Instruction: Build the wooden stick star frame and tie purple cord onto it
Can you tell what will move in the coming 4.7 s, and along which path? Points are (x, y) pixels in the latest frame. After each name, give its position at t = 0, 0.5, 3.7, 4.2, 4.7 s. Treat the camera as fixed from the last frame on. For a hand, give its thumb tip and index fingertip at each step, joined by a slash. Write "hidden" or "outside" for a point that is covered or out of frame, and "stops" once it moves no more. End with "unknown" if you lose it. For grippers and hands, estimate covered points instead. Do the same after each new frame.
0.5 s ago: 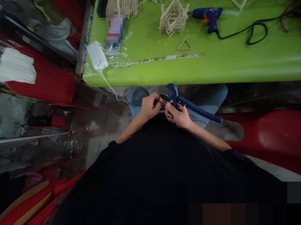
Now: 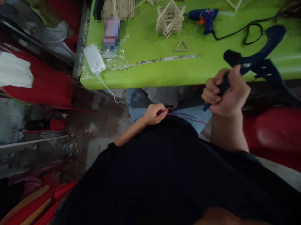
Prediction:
dark blue cutter: (256, 61) (195, 96) hidden hidden (275, 6)
purple cord strands: (169, 113) (153, 96) (128, 71) (137, 58) (148, 26)
left hand: (166, 112)/(165, 114) (154, 80)/(154, 84) (127, 64)/(125, 65) (133, 45)/(133, 47) outside
right hand: (222, 66)/(212, 86) (176, 97)/(177, 103) unknown

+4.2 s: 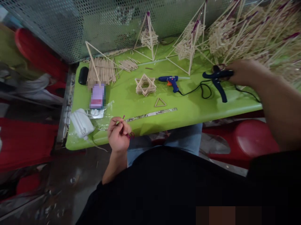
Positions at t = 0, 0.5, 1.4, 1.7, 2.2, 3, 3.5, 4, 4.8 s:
purple cord strands: (127, 131) (133, 119) (151, 88) (152, 89) (154, 85) (148, 84) (148, 77) (148, 77) (152, 92)
left hand: (122, 123)/(122, 122) (104, 83)/(125, 87) (156, 93)/(156, 81) (153, 91)/(154, 91) (144, 85)/(147, 82) (134, 77)/(136, 75) (128, 73)/(128, 74) (121, 67)/(122, 70) (145, 83)/(148, 89)

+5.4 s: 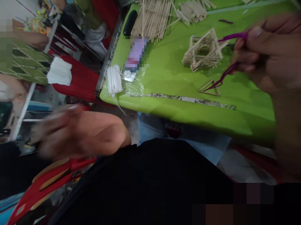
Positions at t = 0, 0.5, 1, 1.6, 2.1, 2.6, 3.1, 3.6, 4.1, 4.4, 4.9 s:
purple cord strands: (238, 39) (234, 43) (236, 46) (230, 48) (235, 45) (232, 44) (216, 51) (199, 65) (205, 57) (217, 53) (241, 43)
right hand: (240, 37)/(241, 49) (236, 33)/(239, 51) (240, 36)/(238, 55) (228, 34)/(232, 55) (233, 25)/(235, 53) (228, 29)/(236, 52) (206, 39)/(223, 60) (189, 57)/(200, 68) (198, 46)/(207, 62) (210, 41)/(218, 59) (236, 26)/(235, 33)

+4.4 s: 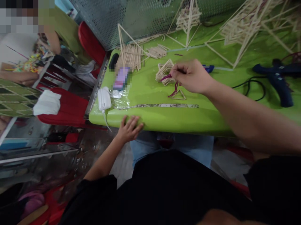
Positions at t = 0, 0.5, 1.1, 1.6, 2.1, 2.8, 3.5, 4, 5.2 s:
purple cord strands: (172, 78) (181, 72) (175, 75) (173, 76) (174, 85) (178, 84) (173, 86) (174, 83) (174, 83)
wooden stick star frame: (165, 72) (165, 72) (165, 72) (165, 72) (165, 72) (170, 71) (163, 62) (152, 46) (168, 55)
left hand: (136, 130)/(141, 126) (148, 33)/(152, 40) (173, 75)/(172, 77) (160, 78)/(164, 79) (160, 90)/(158, 91) (173, 84)/(169, 82) (164, 74)/(157, 48) (158, 58)/(133, 26) (163, 73)/(151, 29)
right hand: (165, 72)/(175, 81) (175, 65)/(178, 67) (174, 71)/(175, 71) (184, 73)/(180, 77) (186, 89)/(186, 89) (182, 84)/(185, 84) (183, 83)/(183, 86) (181, 76)/(179, 74) (214, 17)/(212, 38)

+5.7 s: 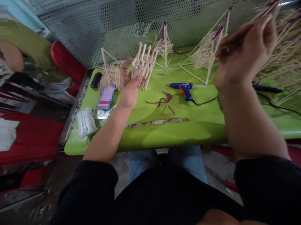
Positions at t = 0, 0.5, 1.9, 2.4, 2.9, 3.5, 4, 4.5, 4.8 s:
wooden stick star frame: (144, 65) (143, 66) (156, 74) (155, 74) (153, 73) (156, 79) (151, 81) (145, 77) (143, 77)
left hand: (137, 77)/(130, 59) (137, 73)/(141, 63) (155, 79)/(152, 70) (143, 76)/(155, 70) (140, 74)/(156, 69) (137, 75)/(164, 77) (133, 75)/(161, 76) (129, 74)/(153, 79) (125, 73)/(154, 79)
right hand: outside/(234, 35) (186, 59)/(186, 69) (179, 91)/(180, 95) (204, 64)/(207, 77) (164, 92)/(169, 83) (169, 91)/(168, 90) (161, 103)/(161, 103) (168, 97)/(173, 97) (170, 89)/(174, 91)

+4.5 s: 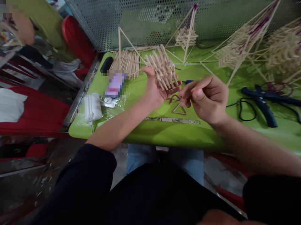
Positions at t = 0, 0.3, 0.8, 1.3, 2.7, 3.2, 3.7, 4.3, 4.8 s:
wooden stick star frame: (163, 68) (161, 68) (165, 70) (180, 61) (181, 62) (183, 63) (171, 58) (175, 57) (180, 60)
left hand: (147, 61)/(172, 71) (143, 59)/(174, 71) (168, 70)/(177, 72) (171, 66)/(176, 71) (172, 68)/(175, 82) (184, 78)/(180, 84) (169, 67)/(169, 77) (170, 68)/(170, 78) (183, 79)/(176, 79)
right hand: (190, 94)/(193, 95) (194, 85)/(194, 88) (179, 95)/(178, 87) (184, 87)/(190, 84) (180, 86)/(180, 87) (184, 83)/(188, 91) (201, 74)/(204, 87) (188, 75)/(192, 81) (191, 77)/(191, 84)

